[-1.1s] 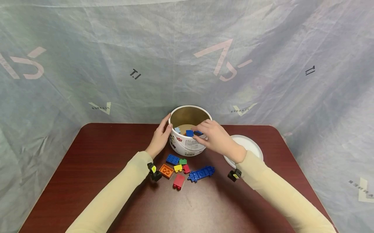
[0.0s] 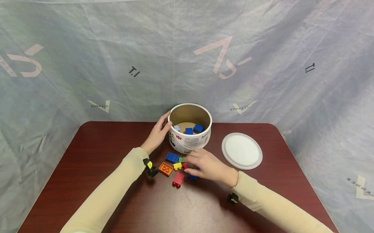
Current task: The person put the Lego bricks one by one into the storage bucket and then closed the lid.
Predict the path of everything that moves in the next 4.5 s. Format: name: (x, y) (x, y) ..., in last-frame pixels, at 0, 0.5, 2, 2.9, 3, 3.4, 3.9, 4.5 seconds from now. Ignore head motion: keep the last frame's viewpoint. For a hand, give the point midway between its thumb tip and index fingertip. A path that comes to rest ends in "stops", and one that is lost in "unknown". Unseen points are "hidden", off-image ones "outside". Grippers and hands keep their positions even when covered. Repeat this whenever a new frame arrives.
large red Lego brick: (178, 179) (178, 179) (178, 180) (187, 161) (188, 159) (191, 146) (196, 127) (197, 111)
right hand: (184, 168) (181, 175) (177, 181) (186, 162) (188, 159) (192, 147) (197, 127) (198, 111)

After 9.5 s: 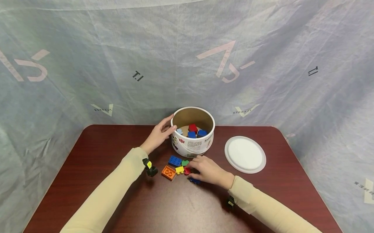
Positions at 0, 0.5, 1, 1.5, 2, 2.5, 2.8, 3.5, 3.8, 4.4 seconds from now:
small red Lego brick: (188, 171) (188, 170) (187, 170) (188, 171) (191, 170) (200, 154) (202, 139) (205, 126) (203, 126) (199, 123)
right hand: (188, 173) (188, 172) (187, 171) (188, 172) (192, 171) (201, 155) (204, 140) (206, 127) (205, 126) (201, 125)

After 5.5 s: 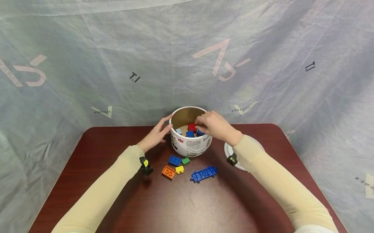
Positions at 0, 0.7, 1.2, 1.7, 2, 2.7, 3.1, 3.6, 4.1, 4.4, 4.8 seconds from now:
right hand: (197, 127) (196, 139) (198, 144) (194, 156) (191, 164) (189, 164) stops

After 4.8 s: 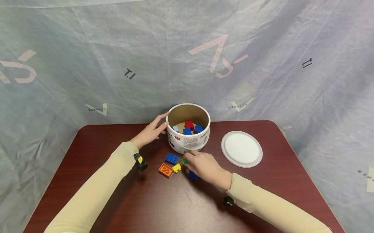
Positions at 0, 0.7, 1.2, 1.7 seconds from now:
green Lego brick: (185, 161) (190, 154) (194, 136) (198, 119)
right hand: (184, 163) (189, 155) (193, 139) (198, 121)

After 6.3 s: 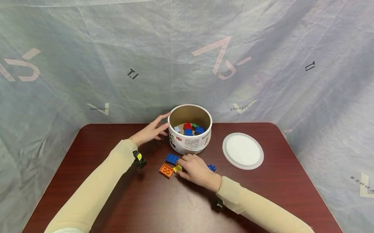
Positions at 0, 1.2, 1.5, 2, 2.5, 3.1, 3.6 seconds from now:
yellow Lego brick: (178, 169) (178, 170) (179, 169) (183, 163) (188, 153) (195, 138) (200, 126)
right hand: (177, 170) (176, 172) (178, 170) (182, 164) (187, 155) (194, 140) (200, 127)

